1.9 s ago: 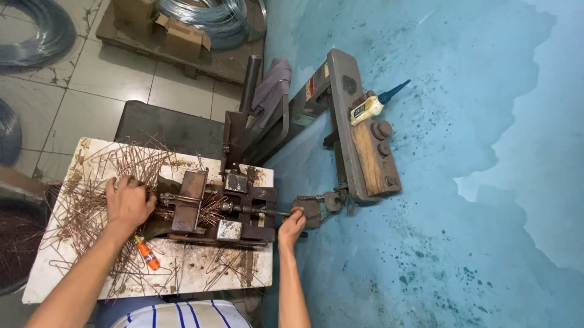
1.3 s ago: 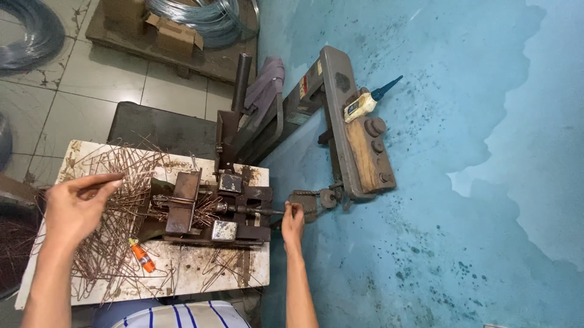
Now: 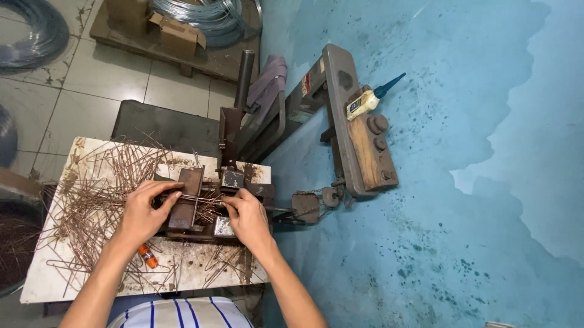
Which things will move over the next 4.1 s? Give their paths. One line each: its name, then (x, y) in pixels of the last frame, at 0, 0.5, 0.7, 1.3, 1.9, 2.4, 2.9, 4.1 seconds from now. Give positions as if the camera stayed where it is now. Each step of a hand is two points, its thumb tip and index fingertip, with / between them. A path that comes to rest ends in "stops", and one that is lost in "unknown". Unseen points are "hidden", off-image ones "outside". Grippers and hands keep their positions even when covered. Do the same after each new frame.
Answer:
left hand: (177, 195)/(180, 188) (189, 220)/(198, 200) (189, 224)/(198, 195) (185, 223)/(197, 197) (190, 223)/(195, 195) (204, 231)/(194, 193) (196, 233)/(205, 199) (203, 233)/(198, 188)
right hand: (225, 204)/(222, 203) (217, 204)/(213, 196) (221, 206)/(208, 196) (216, 209)/(207, 187) (174, 244)/(207, 213) (205, 242)/(213, 227) (289, 200)/(310, 200) (276, 208)/(290, 214)

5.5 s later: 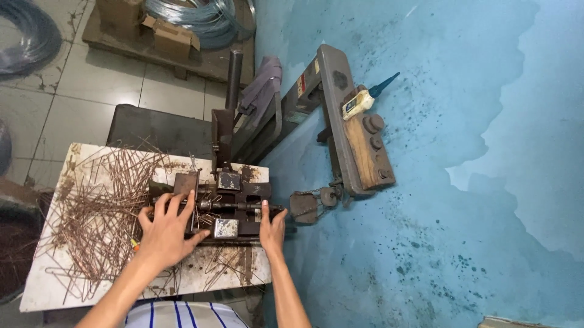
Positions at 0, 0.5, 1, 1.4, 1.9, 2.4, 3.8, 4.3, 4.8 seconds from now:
metal crank handle: (278, 212) (281, 214) (282, 216) (282, 215) (282, 214) (296, 228) (297, 198) (277, 206) (288, 239)
hinged metal clamp lever with pipe handle: (230, 110) (230, 110) (237, 178) (235, 239) (235, 239) (234, 241) stops
left hand: (205, 234)/(194, 194) (197, 96)/(207, 119) (235, 191)/(241, 165) (218, 248)/(237, 208) (252, 307)/(243, 285) (247, 290)/(241, 285) (244, 290)/(237, 288) stops
right hand: (266, 203)/(286, 211) (268, 205)/(285, 212) (271, 204)/(286, 212) (303, 210)/(292, 214) (267, 244)/(277, 216) (319, 255)/(312, 241) (321, 177)/(325, 185) (275, 204)/(276, 190) (299, 270)/(304, 264)

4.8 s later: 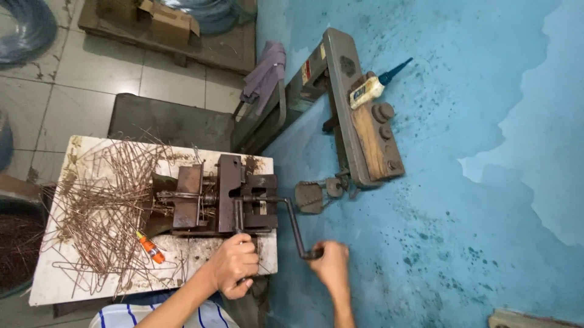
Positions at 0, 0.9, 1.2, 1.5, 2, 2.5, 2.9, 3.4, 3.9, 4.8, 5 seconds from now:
metal crank handle: (296, 228) (287, 228) (283, 202) (282, 204) (306, 215) (299, 175) (305, 191) (298, 227) (285, 211) (307, 195) (300, 173)
right hand: (308, 258)/(312, 252) (297, 262)/(295, 254) (273, 215)/(277, 218) (273, 219)/(273, 224) (328, 218)/(327, 216) (321, 158)/(319, 147) (335, 182)/(330, 174) (318, 243)/(315, 238) (276, 239)/(277, 227) (331, 192)/(328, 180) (315, 153)/(313, 143)

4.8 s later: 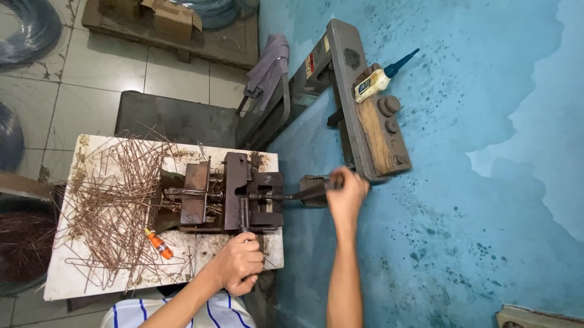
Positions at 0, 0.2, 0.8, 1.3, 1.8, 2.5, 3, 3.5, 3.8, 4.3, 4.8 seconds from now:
metal crank handle: (310, 191) (303, 169) (288, 202) (310, 213) (298, 170) (291, 205) (299, 230) (314, 199) (309, 182) (298, 169) (292, 207)
right hand: (335, 188)/(331, 177) (318, 149)/(316, 138) (271, 220)/(281, 209) (334, 221)/(332, 228) (309, 148)/(312, 139) (280, 231)/(283, 213) (309, 262)/(311, 253) (342, 209)/(339, 197) (337, 172)/(334, 169) (310, 148)/(310, 144) (285, 231)/(287, 221)

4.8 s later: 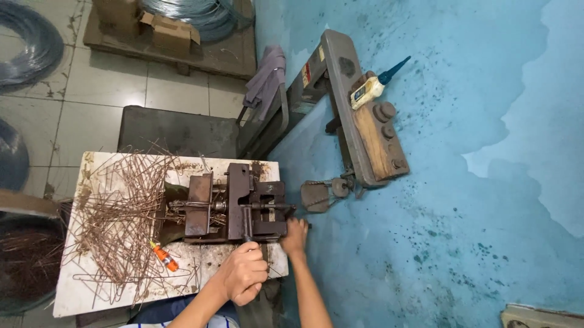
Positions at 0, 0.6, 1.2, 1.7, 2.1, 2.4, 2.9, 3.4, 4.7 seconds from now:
metal crank handle: (291, 212) (290, 211) (289, 212) (290, 213) (293, 208) (290, 207) (302, 203) (294, 209) (294, 209)
hinged metal clamp lever with pipe handle: (248, 239) (248, 234) (245, 125) (239, 107) stops
left hand: (258, 281)/(252, 285) (244, 242)/(252, 227) (255, 126)/(251, 124) (249, 108)/(231, 107) (242, 143)/(221, 126) (216, 178)/(205, 170) (212, 178)/(206, 170) (213, 178)/(204, 170) (210, 180)/(202, 173)
right hand: (285, 237)/(287, 226) (276, 240)/(287, 224) (275, 238)/(287, 224) (284, 237)/(293, 215) (293, 200)/(294, 200) (289, 192)/(286, 212) (305, 194)/(298, 196) (218, 214)/(219, 204) (227, 217)/(223, 213)

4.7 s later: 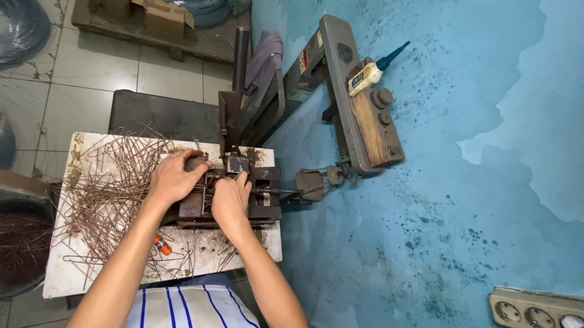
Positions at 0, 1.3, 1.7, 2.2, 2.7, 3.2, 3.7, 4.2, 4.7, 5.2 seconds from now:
U-shaped copper wire: hidden hidden hidden (132, 182) (133, 171) (109, 186) (107, 192) (97, 196) (81, 205) (60, 213)
left hand: (207, 164)/(199, 157) (191, 154)/(187, 148) (154, 199)/(141, 179) (126, 195)/(132, 178) (133, 173)/(134, 158) (105, 193)/(98, 172) (110, 205)/(101, 192) (92, 206)/(91, 197) (75, 218)/(80, 204) (57, 214)/(49, 206)
right hand: (223, 203)/(220, 198) (232, 183)/(230, 178) (242, 180)/(239, 174) (238, 179)/(237, 177) (235, 178)/(234, 178) stops

